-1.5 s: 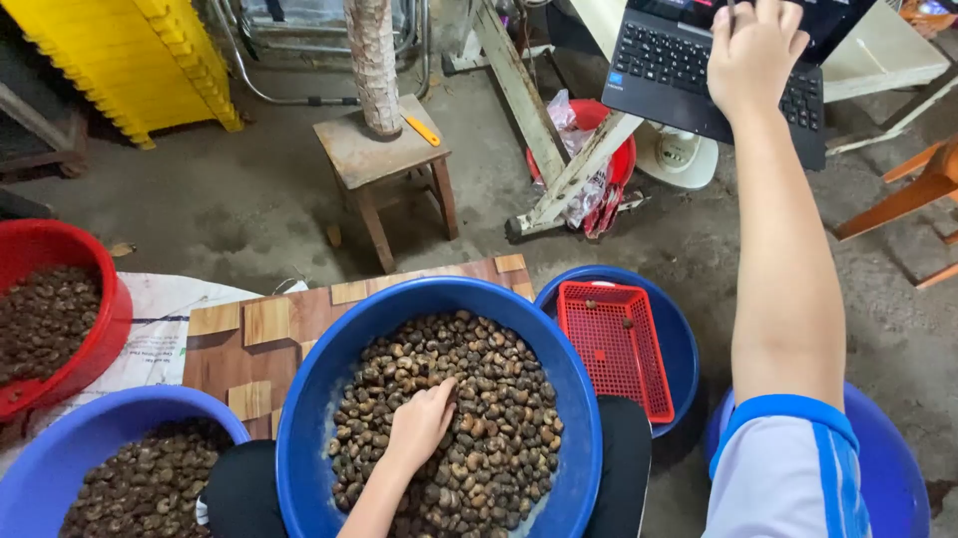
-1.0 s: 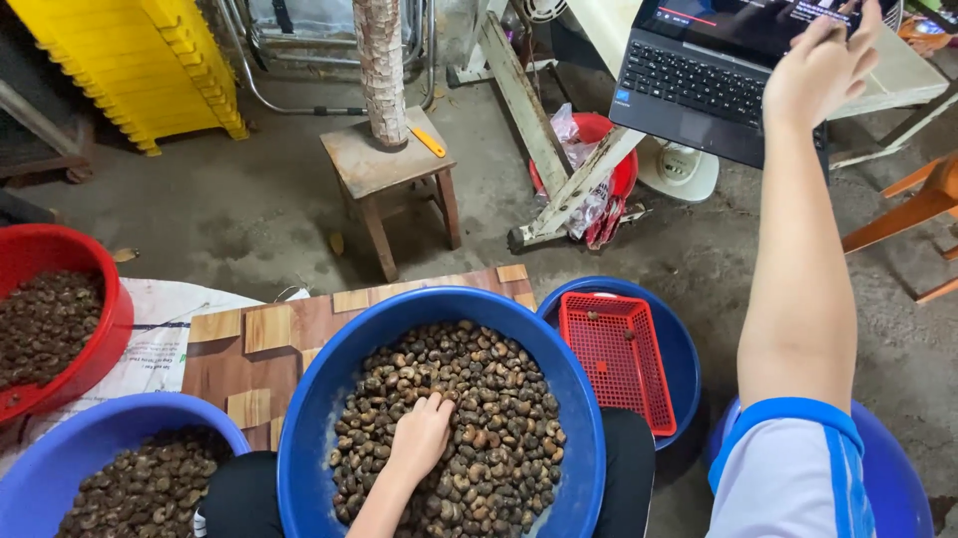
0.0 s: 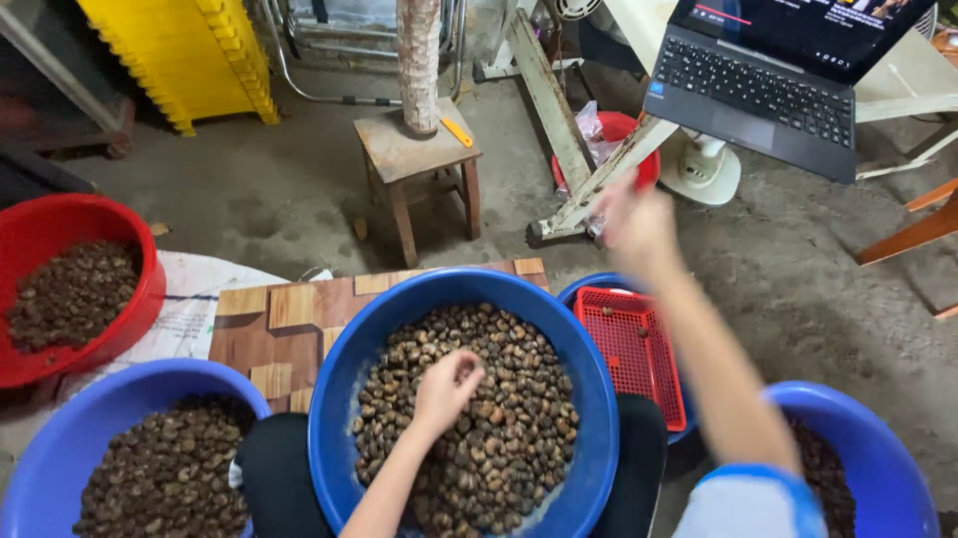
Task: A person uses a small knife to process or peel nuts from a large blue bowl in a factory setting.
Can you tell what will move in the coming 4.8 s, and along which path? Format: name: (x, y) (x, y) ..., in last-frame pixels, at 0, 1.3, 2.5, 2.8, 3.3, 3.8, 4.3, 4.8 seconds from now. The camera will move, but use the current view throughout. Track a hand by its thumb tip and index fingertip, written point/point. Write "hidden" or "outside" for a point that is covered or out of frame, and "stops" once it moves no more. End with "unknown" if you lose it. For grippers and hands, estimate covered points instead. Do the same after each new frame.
small dark knife: hidden (474, 360) (486, 350) (480, 363) (486, 351) (468, 359) (637, 336) (473, 353)
brown nut: (469, 368) (444, 355) (457, 364) (446, 352) (467, 369) (457, 365) hidden hidden
left hand: (482, 374)/(478, 364) (442, 356)/(453, 379) (463, 373)/(462, 359) (447, 364)/(444, 350) (472, 379)/(470, 365) (456, 370)/(456, 376) (436, 410)/(429, 403) (465, 383)/(464, 370)
right hand: (621, 184)/(603, 210) (481, 370)/(475, 366) (484, 361)/(485, 365) (481, 374)/(483, 370) (476, 369)/(479, 363) (475, 371)/(479, 373) (609, 321)/(629, 321) (462, 362)/(467, 362)

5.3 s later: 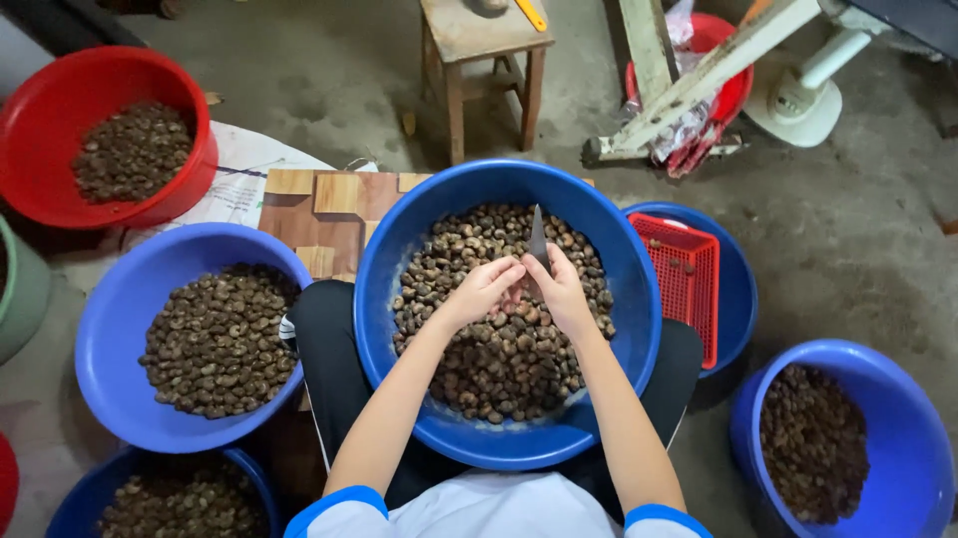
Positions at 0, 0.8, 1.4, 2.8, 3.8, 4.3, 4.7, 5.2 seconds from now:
small dark knife: (537, 242) (523, 258) (533, 241) (538, 240) (659, 250) (662, 212) (675, 210) (654, 211)
brown nut: (519, 263) (497, 238) (510, 251) (513, 264) hidden hidden hidden hidden
left hand: (520, 268)/(527, 280) (492, 239)/(501, 256) (510, 258)/(507, 257) (515, 273)/(517, 255) (593, 336)/(572, 313) (529, 271)/(521, 255) (534, 322)/(522, 312) (595, 272)/(592, 275)
right hand: (529, 259)/(527, 259) (524, 265)/(530, 267) (536, 250)/(544, 271) (521, 258)/(521, 257) (629, 247)/(636, 252) (643, 209)/(644, 218) (656, 212)/(660, 222) (642, 211)/(645, 218)

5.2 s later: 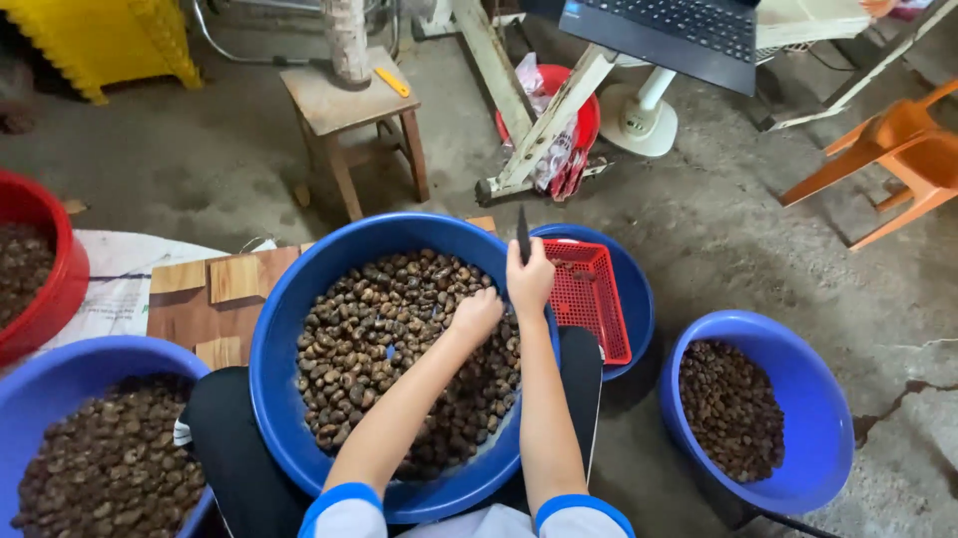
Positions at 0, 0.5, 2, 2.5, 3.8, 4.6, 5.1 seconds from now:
small dark knife: (522, 239) (409, 286) (405, 294) (413, 293) (438, 276) (401, 297) (408, 296)
left hand: (496, 303)/(494, 306) (373, 292)/(382, 291) (371, 297)/(385, 296) (373, 299)/(376, 295) (369, 316)/(367, 314) (372, 297)/(369, 288) (380, 307)/(373, 295)
right hand: (512, 241)/(517, 246) (396, 302)/(404, 294) (409, 305)/(412, 305) (416, 300)/(430, 307) (432, 285)/(437, 292) (403, 311)/(409, 311) (408, 307)/(417, 309)

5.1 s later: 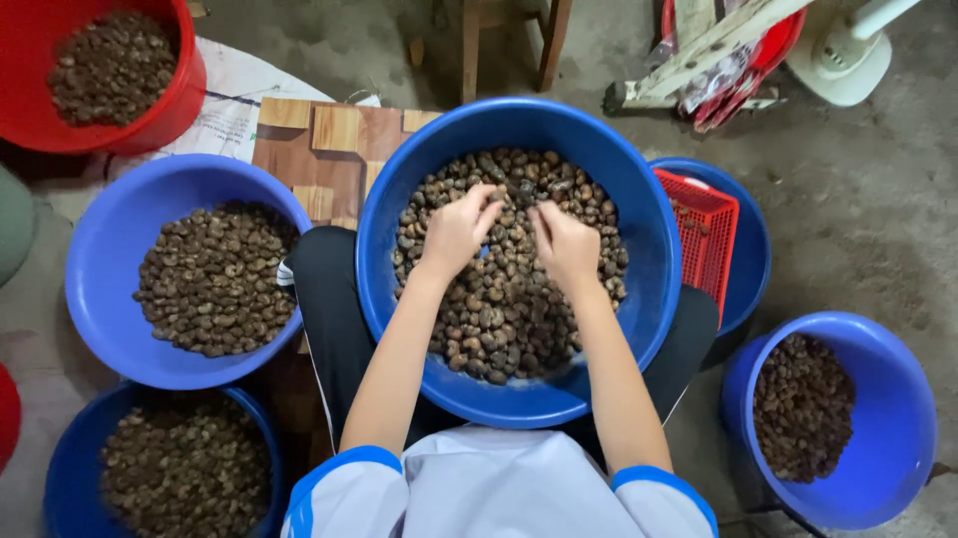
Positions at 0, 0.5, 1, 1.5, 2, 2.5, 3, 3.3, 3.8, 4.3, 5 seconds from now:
small dark knife: (531, 202) (550, 190) (550, 194) (543, 187) (771, 176) (706, 168) (657, 165) (635, 167) (676, 160) (664, 166) (557, 192)
brown nut: (498, 193) (523, 212) (522, 204) (519, 198) hidden hidden hidden hidden hidden hidden hidden
brown nut: hidden hidden hidden hidden hidden hidden (624, 191) (790, 216) hidden hidden hidden
left hand: (502, 206)/(496, 190) (520, 222)/(524, 207) (519, 211)/(526, 209) (519, 208)/(521, 198) (497, 201)/(470, 174) (569, 206)/(565, 192) (637, 201)/(606, 203) (794, 235)/(771, 215) (584, 216)/(570, 217) (581, 267)/(583, 254) (546, 221)/(551, 194)
right hand: (530, 214)/(537, 218) (528, 204)/(533, 224) (530, 209)/(537, 204) (549, 201)/(548, 218) (726, 165)/(737, 180) (682, 170)/(696, 179) (650, 174)/(660, 176) (646, 176)/(655, 178) (668, 174)/(672, 172) (654, 176)/(657, 179) (547, 204)/(533, 220)

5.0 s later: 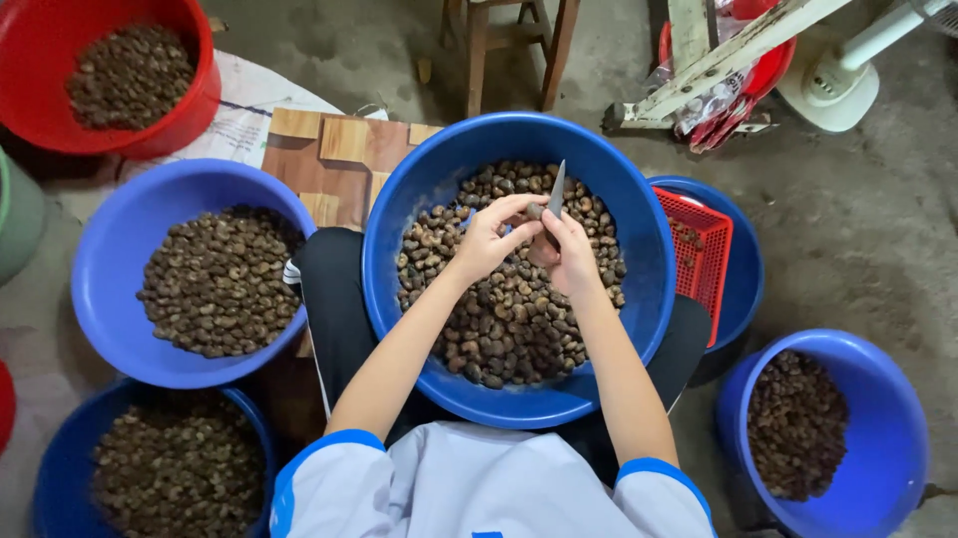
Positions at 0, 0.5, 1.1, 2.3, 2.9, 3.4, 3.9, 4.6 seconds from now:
small dark knife: (555, 197) (541, 198) (535, 198) (542, 200) (554, 190) (549, 206) (746, 207) (704, 200)
brown nut: (534, 211) (516, 188) (515, 193) (522, 203) (527, 207) (528, 214) hidden hidden
left hand: (544, 224)/(549, 198) (509, 194)/(519, 208) (513, 196)/(516, 212) (521, 212)/(521, 199) (530, 215)/(530, 215) (532, 222)/(528, 222) (570, 308)/(571, 304) (498, 278)/(490, 256)
right hand: (546, 209)/(532, 224) (543, 213)/(548, 222) (541, 210)/(549, 226) (545, 213)/(553, 225) (559, 207)/(546, 216) (556, 213)/(558, 219) (714, 194)/(756, 206) (696, 201)/(705, 206)

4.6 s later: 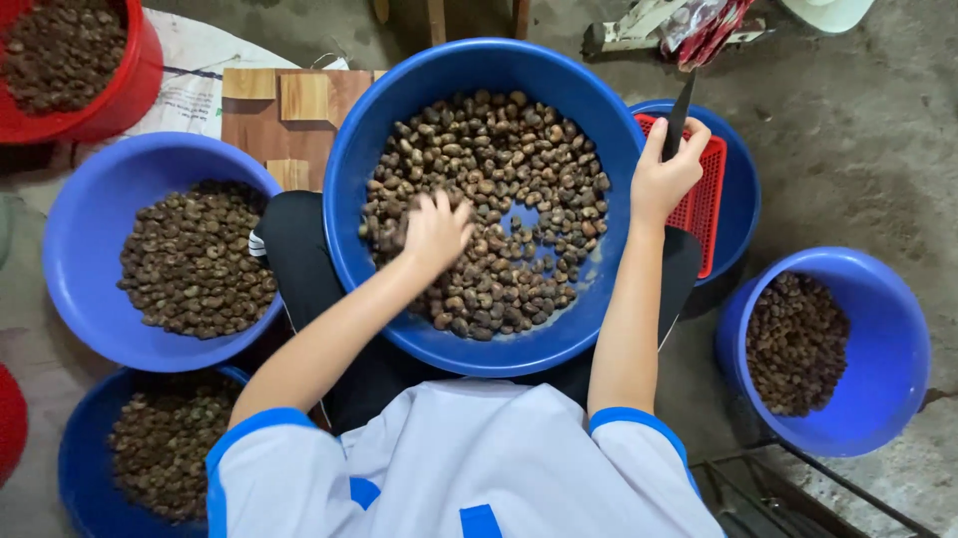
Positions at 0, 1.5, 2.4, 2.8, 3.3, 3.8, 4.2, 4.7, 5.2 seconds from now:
small dark knife: (677, 118) (503, 146) (529, 133) (505, 143) (525, 130) (508, 146) (534, 130) (704, 150) (505, 160)
brown nut: hidden (486, 128) (498, 161) (493, 143) (502, 156) (496, 147) (506, 149) hidden hidden
left hand: (472, 228)/(462, 206) (478, 136)/(491, 137) (511, 171)/(507, 156) (488, 147)/(488, 135) (504, 167)/(504, 153) (495, 151)/(499, 151) (507, 161)/(505, 158) (444, 190)/(441, 182) (475, 196)/(462, 191)
right hand: (667, 120)/(678, 125) (511, 163)/(519, 171) (514, 150)/(511, 156) (513, 160)/(513, 167) (518, 145)/(513, 158) (509, 158)/(519, 179) (534, 142)/(534, 159) (664, 128)/(696, 141) (495, 171)/(502, 169)

